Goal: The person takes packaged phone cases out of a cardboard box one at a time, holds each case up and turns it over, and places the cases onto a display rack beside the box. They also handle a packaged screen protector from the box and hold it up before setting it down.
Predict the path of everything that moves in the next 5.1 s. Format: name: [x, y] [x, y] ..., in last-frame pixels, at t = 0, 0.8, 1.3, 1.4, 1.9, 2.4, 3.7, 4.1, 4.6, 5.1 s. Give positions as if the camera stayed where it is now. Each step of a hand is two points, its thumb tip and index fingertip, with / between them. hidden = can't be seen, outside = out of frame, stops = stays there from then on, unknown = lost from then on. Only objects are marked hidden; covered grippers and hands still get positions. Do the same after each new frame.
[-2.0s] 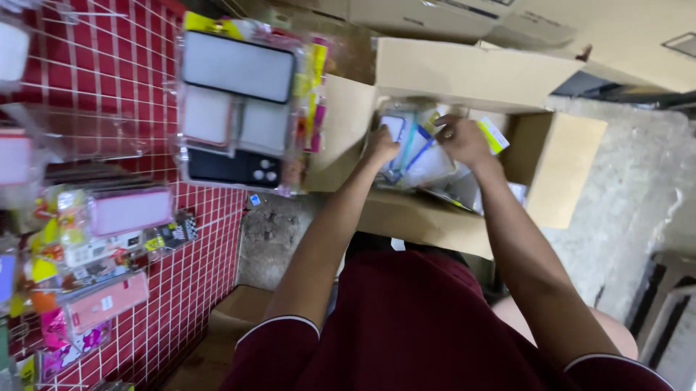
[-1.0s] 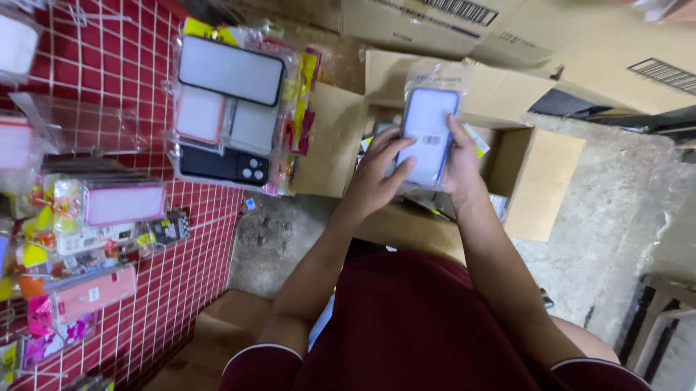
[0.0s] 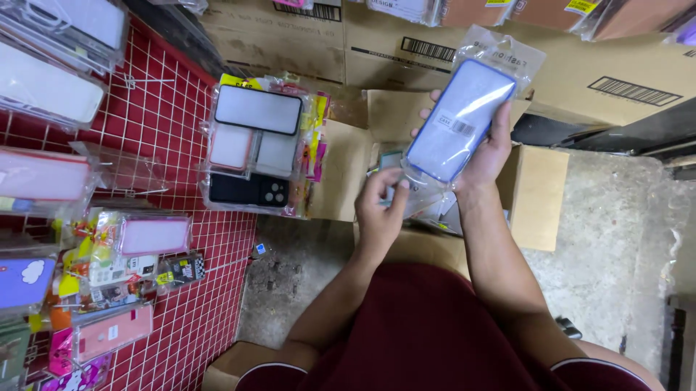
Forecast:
blue-edged printed phone case with clear bag: [461, 122] [449, 121] [445, 129] [451, 126] [451, 122] [430, 132] [466, 141] [462, 145] [457, 146] [424, 138]
left hand: [409, 184]/[403, 170] [392, 167]/[381, 151] [393, 173]/[393, 171] [397, 174]/[393, 168] [398, 171]/[395, 162] [385, 170]/[383, 161] [406, 172]/[407, 163] [408, 177]/[417, 165] [406, 186]/[413, 165] [382, 171]/[381, 154]
right hand: [513, 106]/[456, 81] [505, 104]/[447, 79] [499, 100]/[442, 86] [509, 99]/[450, 78] [513, 110]/[463, 74] [497, 94]/[486, 83] [518, 138]/[502, 84] [512, 140]/[496, 84] [508, 133]/[476, 97] [489, 131]/[505, 100]

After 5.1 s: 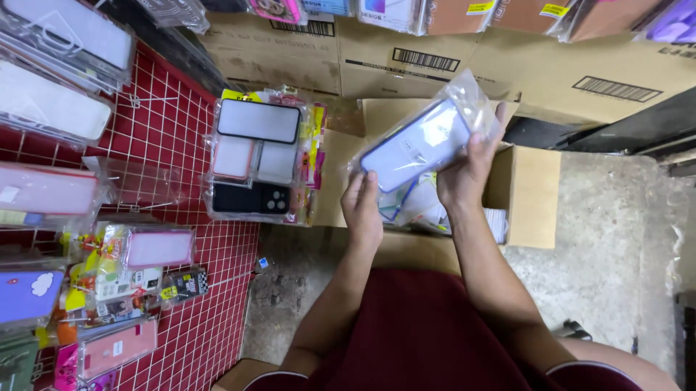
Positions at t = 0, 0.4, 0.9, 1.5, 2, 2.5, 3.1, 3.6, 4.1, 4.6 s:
blue-edged printed phone case with clear bag: [416, 147] [435, 153] [443, 154] [443, 152] [431, 152] [425, 157] [430, 152] [427, 152] [424, 150] [430, 149]
left hand: [378, 180]/[376, 164] [394, 183]/[387, 178] [391, 183]/[393, 177] [389, 182]/[390, 175] [388, 185]/[386, 179] [385, 186]/[382, 181] [370, 183]/[370, 170] [386, 164]/[392, 156] [386, 169]/[390, 157] [388, 177]/[399, 164]
right hand: [478, 138]/[493, 107] [482, 150]/[451, 116] [491, 152]/[456, 118] [521, 139]/[465, 111] [504, 116]/[464, 98] [498, 117]/[460, 102] [505, 120]/[473, 101] [503, 131]/[472, 109] [493, 127]/[467, 110] [498, 119]/[472, 104]

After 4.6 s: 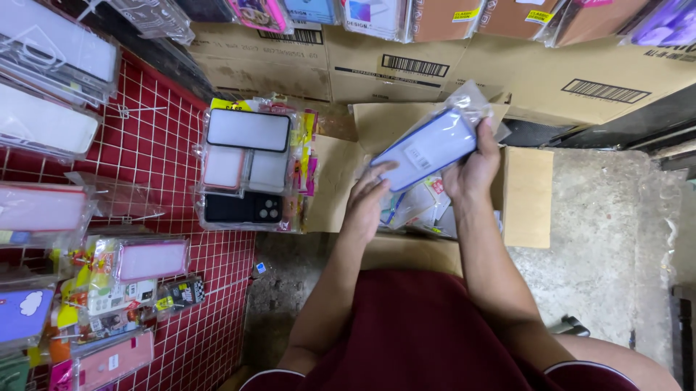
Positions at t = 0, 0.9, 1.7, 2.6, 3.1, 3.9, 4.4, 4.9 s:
blue-edged printed phone case with clear bag: [424, 150] [422, 153] [427, 157] [424, 152] [435, 147] [431, 157] [437, 158] [384, 161]
left hand: [382, 179]/[393, 166] [386, 181]/[381, 177] [389, 184]/[384, 184] [397, 193]/[401, 191] [378, 180]/[381, 170] [394, 180]/[392, 176] [399, 190]/[393, 185] [343, 179]/[340, 171]
right hand: [492, 119]/[466, 104] [491, 122]/[465, 108] [493, 126]/[469, 109] [493, 127]/[469, 110] [514, 120]/[484, 99] [492, 125]/[482, 115] [509, 122]/[497, 109] [514, 115]/[510, 103]

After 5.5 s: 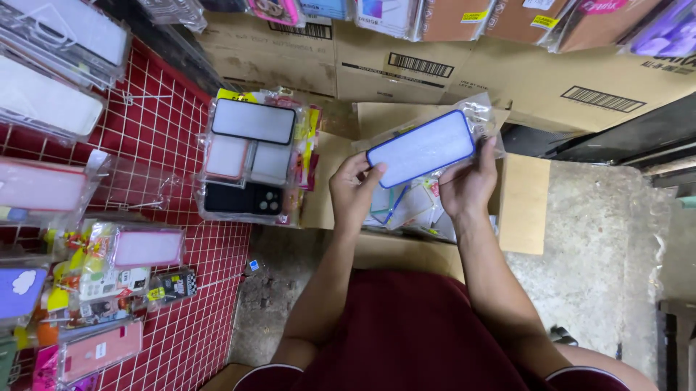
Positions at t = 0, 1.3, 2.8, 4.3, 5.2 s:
blue-edged printed phone case with clear bag: [421, 149] [240, 165] [246, 166] stops
teal-edged phone case with clear bag: [381, 200] [381, 200] [386, 190] [438, 144] [429, 165]
left hand: [382, 168]/[375, 155] [216, 161]/[201, 151] [396, 192]/[383, 183] [403, 193]/[399, 183] [402, 209]/[400, 205]
right hand: [493, 135]/[471, 121] [290, 169]/[288, 156] [438, 188]/[437, 174] [458, 141]/[416, 123] [443, 156]/[406, 144]

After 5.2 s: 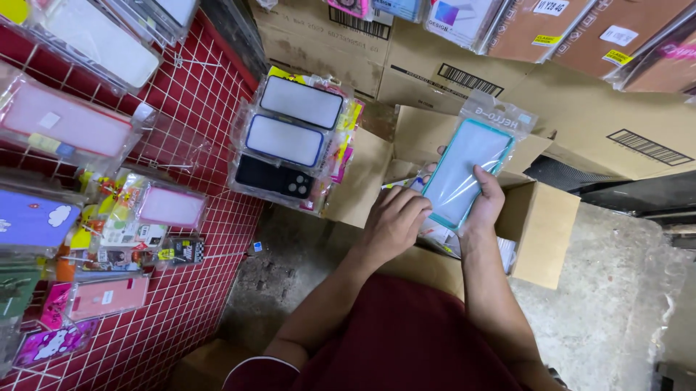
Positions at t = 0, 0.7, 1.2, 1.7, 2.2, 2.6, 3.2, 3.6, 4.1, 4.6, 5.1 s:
teal-edged phone case with clear bag: [467, 173] [464, 180] [469, 181] [465, 180] [473, 182] [478, 182] [473, 182] [474, 184] [481, 189] [464, 195] [446, 203]
left hand: [428, 213]/[427, 207] [437, 221]/[425, 211] [436, 213]/[430, 207] [437, 212]/[432, 203] [441, 213]/[436, 207] [445, 214]/[441, 206] [443, 228]/[445, 222] [438, 250]/[442, 246] [427, 230]/[432, 227] [417, 228]/[415, 225] [399, 230]/[399, 228]
right hand: [479, 169]/[442, 151] [475, 183]/[440, 155] [473, 183]/[456, 154] [472, 178]/[451, 155] [479, 184]/[457, 160] [487, 183]/[469, 158] [492, 173]/[461, 153] [501, 174]/[466, 153] [527, 198]/[475, 161] [514, 191]/[469, 162] [562, 154]/[542, 141]

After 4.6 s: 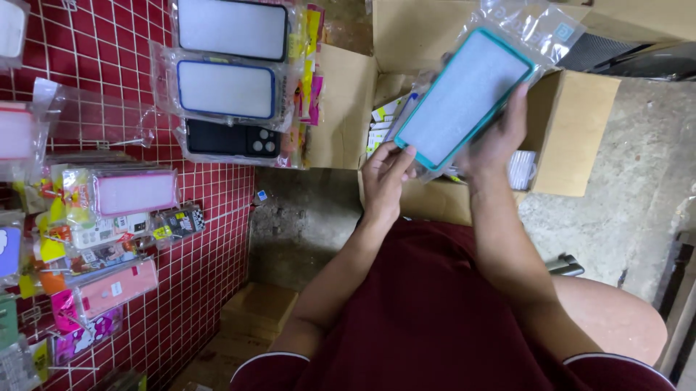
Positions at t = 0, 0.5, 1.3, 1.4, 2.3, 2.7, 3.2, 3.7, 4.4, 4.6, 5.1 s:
teal-edged phone case with clear bag: [463, 99] [441, 114] [448, 78] [474, 60] [423, 73] [268, 55] [205, 46] [192, 46] stops
packaged frosted phone case with blue top: [403, 117] [403, 117] [403, 117] [403, 117] [403, 117] [403, 117] [403, 117] [403, 117] [422, 123] [414, 127] [430, 115]
left hand: [411, 150]/[408, 147] [390, 157]/[390, 154] [399, 118]/[400, 107] [426, 102]/[426, 88] [378, 113]/[369, 106] [241, 106]/[230, 103] [189, 84]/[171, 84] [156, 83]/[129, 88] [430, 116]/[420, 96] [426, 126]/[403, 106] [427, 105]/[415, 93]
right hand: [529, 82]/[466, 52] [595, 13]/outside [535, 48]/[532, 19] [522, 57]/[515, 40] [465, 51]/[465, 22] outside outside outside [489, 94]/[486, 82] [481, 112]/[479, 106] [457, 112]/[480, 83]

